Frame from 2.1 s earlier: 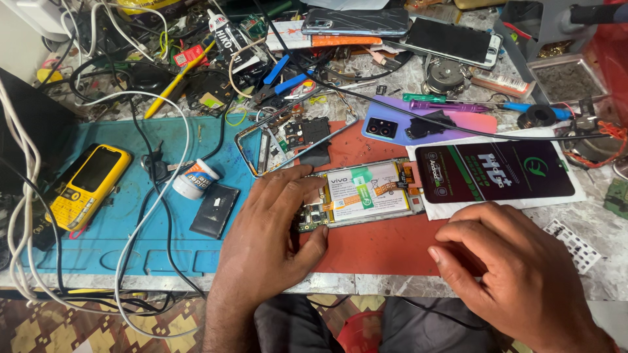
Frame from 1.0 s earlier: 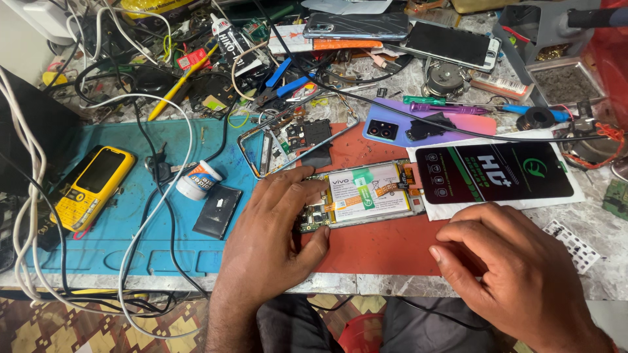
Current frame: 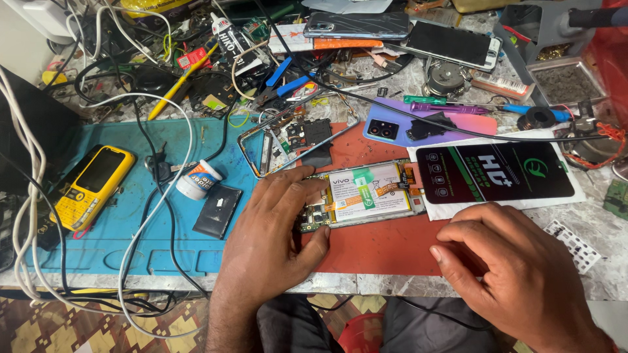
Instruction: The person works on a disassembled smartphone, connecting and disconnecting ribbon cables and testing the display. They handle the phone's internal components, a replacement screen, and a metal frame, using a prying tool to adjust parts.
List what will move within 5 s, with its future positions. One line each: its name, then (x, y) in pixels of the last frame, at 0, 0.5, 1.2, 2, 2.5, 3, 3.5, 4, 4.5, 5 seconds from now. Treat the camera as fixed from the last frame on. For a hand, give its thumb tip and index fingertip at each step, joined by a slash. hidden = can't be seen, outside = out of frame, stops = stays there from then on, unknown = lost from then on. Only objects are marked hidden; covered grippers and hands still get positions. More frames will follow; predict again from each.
left hand: (320, 232)/(319, 187) (319, 232)/(320, 186) (320, 233)/(321, 186) (320, 232)/(320, 183) (323, 231)/(325, 186) (333, 236)/(326, 179) (292, 220)/(304, 180) (288, 227)/(308, 209) (302, 216)/(311, 179) (331, 231)/(315, 181)
right hand: (438, 253)/(449, 245) (439, 253)/(449, 245) (439, 254)/(449, 245) (439, 254)/(449, 244) (439, 253)/(449, 244) (434, 257)/(442, 236) (350, 266)/(358, 197) (349, 264)/(360, 204) (353, 263)/(362, 204) (361, 259)/(373, 193)

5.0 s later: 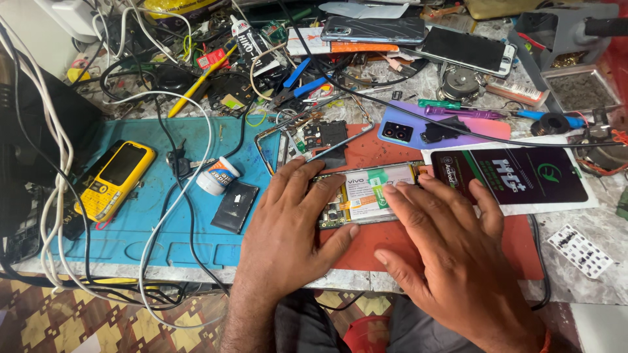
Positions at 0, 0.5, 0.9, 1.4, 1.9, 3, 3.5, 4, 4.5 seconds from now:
left hand: (352, 226)/(337, 178) (354, 225)/(336, 172) (358, 224)/(340, 175) (359, 224)/(342, 173) (362, 222)/(344, 173) (354, 209)/(347, 160) (354, 212)/(346, 163) (385, 228)/(365, 159) (435, 255)/(412, 190)
right hand: (381, 253)/(395, 191) (385, 266)/(388, 234) (390, 263)/(392, 236) (390, 263)/(395, 236) (393, 263)/(396, 234) (565, 205)/(586, 181) (555, 212)/(592, 160) (566, 208)/(595, 160) (570, 208)/(593, 178)

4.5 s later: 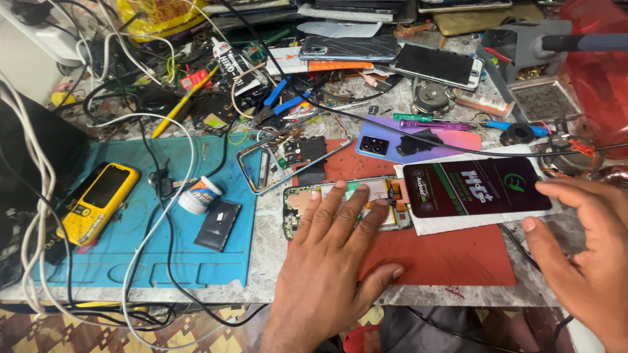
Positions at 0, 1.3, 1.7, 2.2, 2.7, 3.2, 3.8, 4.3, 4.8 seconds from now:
left hand: (400, 268)/(377, 206) (414, 273)/(389, 207) (412, 280)/(391, 220) (413, 288)/(395, 213) (418, 288)/(404, 216) (406, 285)/(394, 262) (405, 282)/(391, 257) (404, 274)/(397, 223) (415, 257)/(359, 179)
right hand: (526, 217)/(544, 189) (413, 267)/(420, 205) (414, 264)/(418, 214) (414, 262)/(423, 210) (428, 260)/(428, 234) (424, 263)/(428, 252) stops

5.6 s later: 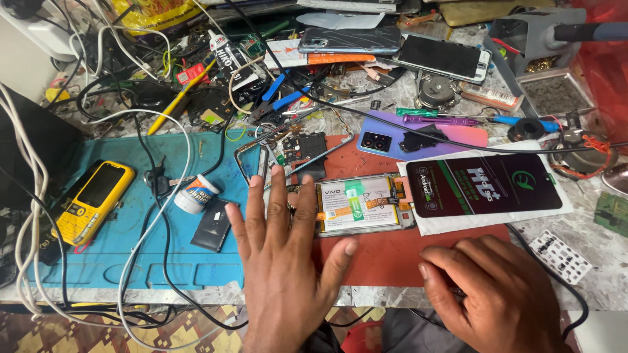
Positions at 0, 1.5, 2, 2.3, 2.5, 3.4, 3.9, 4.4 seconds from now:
left hand: (355, 239)/(305, 180) (349, 231)/(314, 192) (368, 258)/(343, 215) (366, 254)/(343, 215) (365, 254)/(342, 214) (370, 254)/(345, 206) (371, 254)/(345, 204) unknown

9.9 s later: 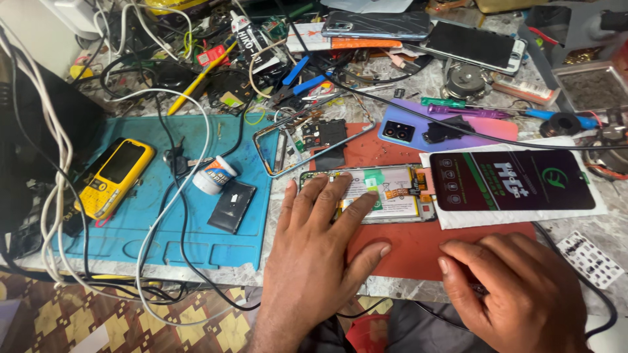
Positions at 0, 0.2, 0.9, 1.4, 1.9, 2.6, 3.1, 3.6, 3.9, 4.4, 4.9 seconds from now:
right hand: (446, 261)/(454, 250) (444, 260)/(451, 251) (443, 260)/(449, 251) (444, 262)/(450, 252) (445, 264)/(450, 254) (446, 267)/(453, 254) (449, 264)/(456, 256) (455, 264)/(462, 249) (454, 262)/(461, 248) (453, 264)/(460, 256) (458, 267)/(465, 252)

